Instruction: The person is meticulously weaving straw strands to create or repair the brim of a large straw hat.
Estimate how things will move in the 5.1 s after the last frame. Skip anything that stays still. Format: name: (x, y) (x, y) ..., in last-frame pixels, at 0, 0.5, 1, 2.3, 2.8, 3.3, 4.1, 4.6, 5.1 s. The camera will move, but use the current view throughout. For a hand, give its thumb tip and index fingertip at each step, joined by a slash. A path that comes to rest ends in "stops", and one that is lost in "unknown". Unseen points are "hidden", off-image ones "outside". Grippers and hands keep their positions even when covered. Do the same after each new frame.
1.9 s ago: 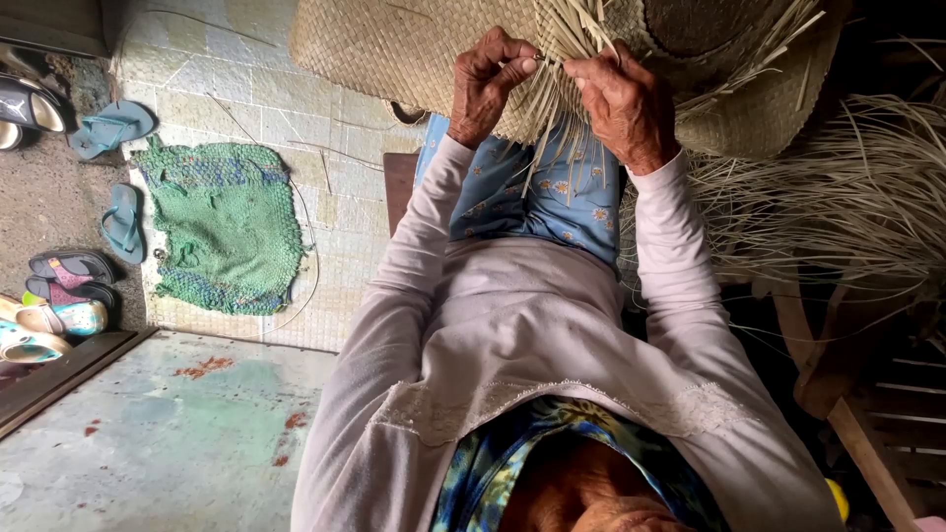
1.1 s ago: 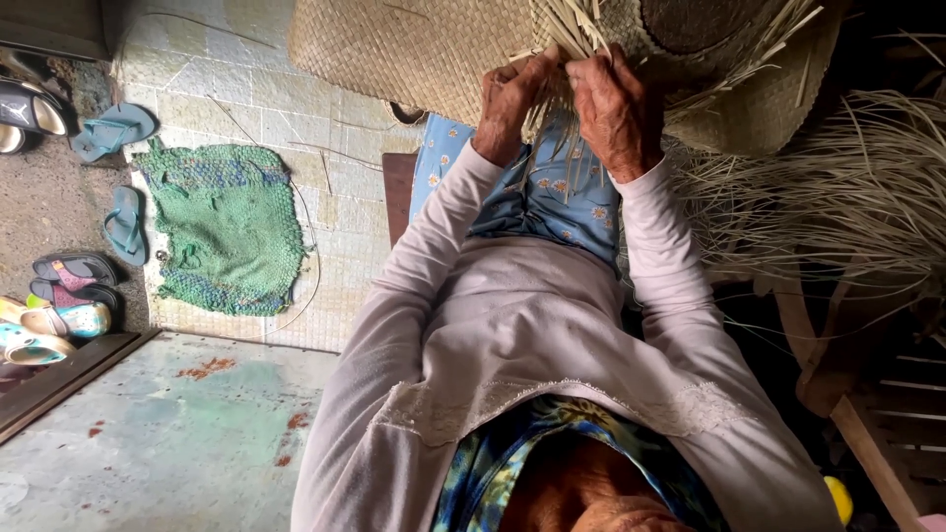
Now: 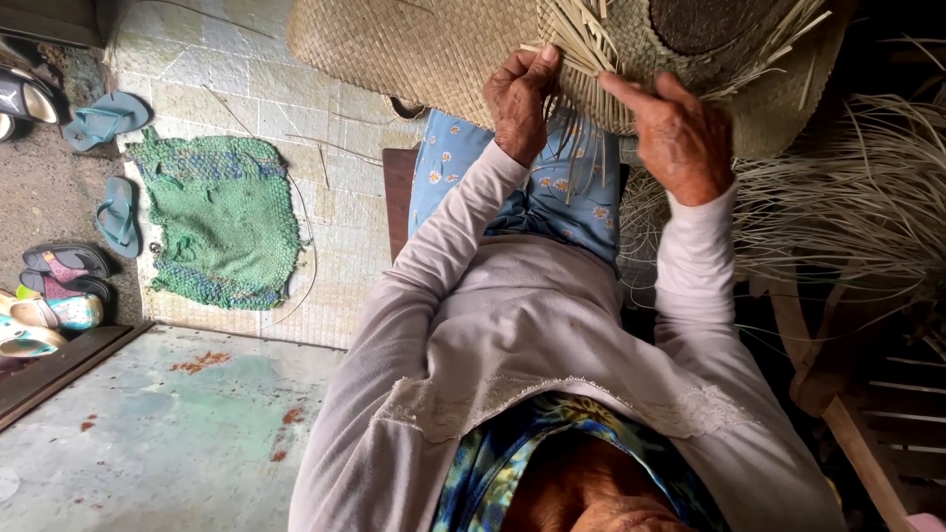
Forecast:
left hand: (553, 51)/(549, 67) (546, 44)/(543, 53) (543, 66)/(542, 46) (555, 64)/(552, 52) (548, 67)/(546, 50) (547, 69)/(547, 50) (541, 67)/(541, 51) (539, 60)/(543, 49) (507, 62)/(532, 52)
right hand: (638, 96)/(609, 72) (728, 92)/(714, 75) (618, 75)/(590, 68) (613, 70)/(583, 67) (611, 70)/(581, 65) (603, 81)/(575, 62) (597, 84)/(566, 58) (596, 63)/(565, 57) (597, 73)/(573, 73)

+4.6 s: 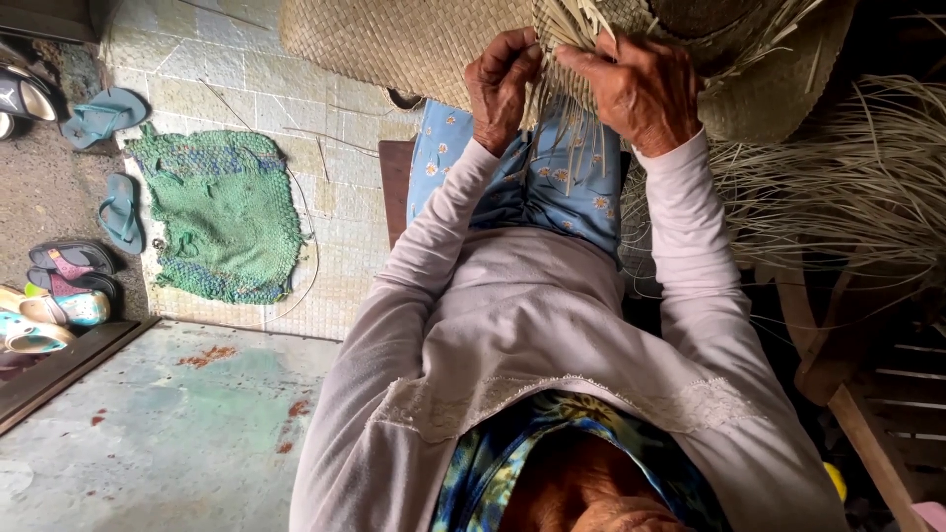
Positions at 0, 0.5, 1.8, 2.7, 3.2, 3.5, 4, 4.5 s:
left hand: (534, 49)/(538, 37) (500, 52)/(526, 40) (537, 57)/(535, 56) (560, 54)/(548, 86) (557, 49)/(554, 54) (552, 47)/(544, 66) (546, 54)/(547, 49) (547, 69)/(542, 49)
right hand: (592, 50)/(559, 45) (593, 61)/(568, 61) (595, 59)/(574, 57) (580, 65)/(580, 65) (602, 85)/(564, 49) (642, 90)/(621, 62) (640, 95)/(618, 96) (623, 73)/(588, 68)

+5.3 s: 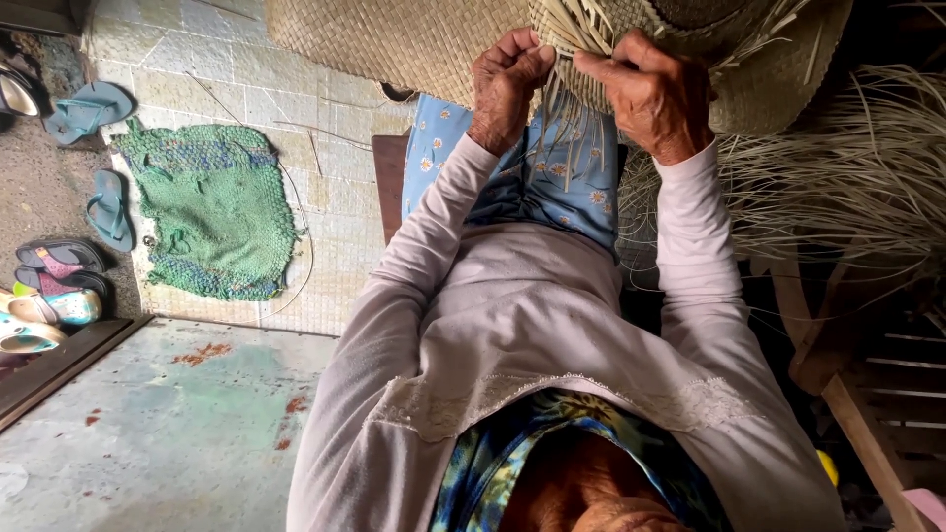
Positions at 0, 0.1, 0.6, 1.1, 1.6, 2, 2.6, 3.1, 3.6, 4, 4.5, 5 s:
left hand: (551, 52)/(548, 43) (550, 50)/(547, 41) (544, 54)/(542, 43) (539, 54)/(539, 39) (544, 60)/(544, 42) (540, 55)/(552, 50) (528, 64)/(524, 71) (537, 57)/(537, 47) (537, 48)/(516, 18) (564, 71)/(525, 104) (556, 41)/(557, 46) (553, 45)/(551, 57)
right hand: (608, 56)/(578, 55) (606, 61)/(578, 53) (605, 54)/(574, 52) (597, 72)/(565, 49) (596, 62)/(578, 62) (596, 64)/(584, 62) (589, 60)/(581, 61) (587, 61)/(578, 60) (587, 58)/(578, 56) (592, 60)/(583, 57) (591, 57)/(573, 51) (615, 78)/(576, 45)

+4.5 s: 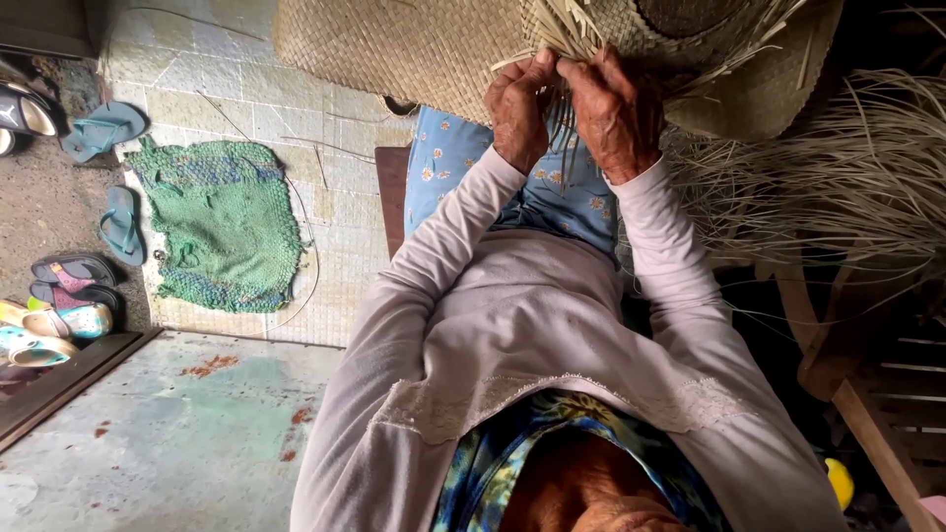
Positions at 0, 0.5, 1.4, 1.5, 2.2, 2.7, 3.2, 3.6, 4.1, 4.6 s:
woven straw hat: (680, 28) (676, 28) outside outside outside outside outside outside outside outside
left hand: (546, 55)/(548, 59) (544, 59)/(543, 70) (568, 63)/(551, 68) (569, 66)/(543, 86) (570, 38)/(546, 72) outside outside outside outside outside
right hand: (579, 69)/(561, 64) (604, 89)/(565, 58) (790, 26)/outside outside outside outside (673, 8)/outside (634, 11)/outside outside outside

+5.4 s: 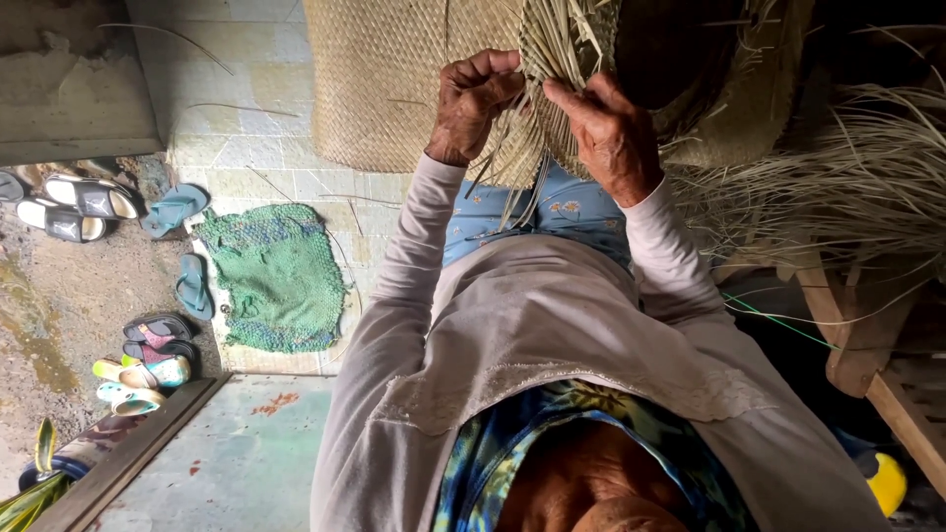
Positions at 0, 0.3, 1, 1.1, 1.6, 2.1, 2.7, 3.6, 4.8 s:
woven straw hat: (652, 62) (651, 63) (649, 66) (648, 66) (660, 42) (658, 60) (657, 59) (664, 49) (652, 65)
left hand: (520, 79)/(521, 64) (517, 77)/(518, 64) (517, 75)/(519, 61) (518, 79)/(517, 60) (495, 63)/(508, 45) (484, 109)/(487, 106) (523, 79)/(517, 76) (532, 77)/(513, 88) (523, 75)/(514, 103)
right hand: (579, 102)/(548, 81) (583, 106)/(542, 79) (571, 99)/(544, 76) (574, 101)/(542, 80) (567, 104)/(550, 92) (567, 108)/(553, 100) (560, 103)/(554, 89) (563, 109)/(551, 98) (591, 138)/(558, 106)

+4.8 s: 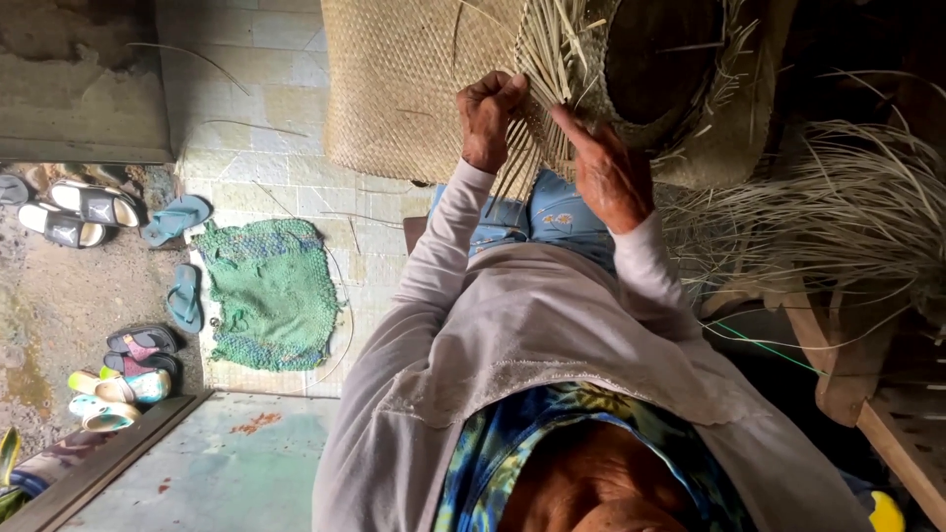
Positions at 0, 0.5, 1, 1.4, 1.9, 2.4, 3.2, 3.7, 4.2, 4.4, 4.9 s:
left hand: (523, 77)/(514, 103) (524, 83)/(521, 96) (437, 151)/(440, 153) (463, 110)/(465, 99) (526, 87)/(523, 102) (510, 93)/(519, 75) (521, 94)/(519, 78) (525, 91)/(523, 78) (515, 88)/(520, 76) stops
right hand: (583, 138)/(554, 105) (637, 173)/(618, 147) (601, 182)/(593, 158) (579, 180)/(564, 159) (593, 187)/(584, 162) (578, 123)/(552, 107) (568, 122)/(546, 100) (568, 116)/(544, 95) (571, 118)/(540, 90) (574, 119)/(537, 92) (560, 115)/(537, 93)

